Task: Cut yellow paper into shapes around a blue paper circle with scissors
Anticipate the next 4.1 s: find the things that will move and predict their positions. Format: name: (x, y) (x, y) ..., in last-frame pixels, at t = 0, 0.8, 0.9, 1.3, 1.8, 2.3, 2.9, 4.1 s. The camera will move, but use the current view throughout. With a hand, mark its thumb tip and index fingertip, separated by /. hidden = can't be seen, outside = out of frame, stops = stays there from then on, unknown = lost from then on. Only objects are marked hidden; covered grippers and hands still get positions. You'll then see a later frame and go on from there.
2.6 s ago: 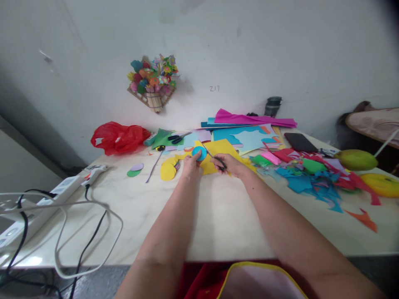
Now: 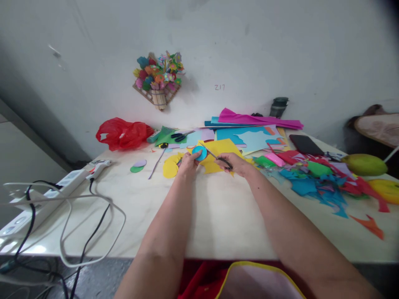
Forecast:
black-handled scissors: (220, 159) (220, 160) (220, 160) (221, 160) (224, 160) (225, 161) (226, 156) (222, 169)
blue paper circle: (199, 153) (199, 153) (199, 153) (198, 154) (200, 156) (203, 158) (202, 155) (212, 161)
left hand: (203, 149)/(200, 149) (203, 151)/(199, 149) (203, 151)/(199, 149) (203, 152)/(198, 150) (204, 153)/(202, 151) (208, 156)/(204, 153) (205, 153)/(201, 153) (218, 161)/(212, 163)

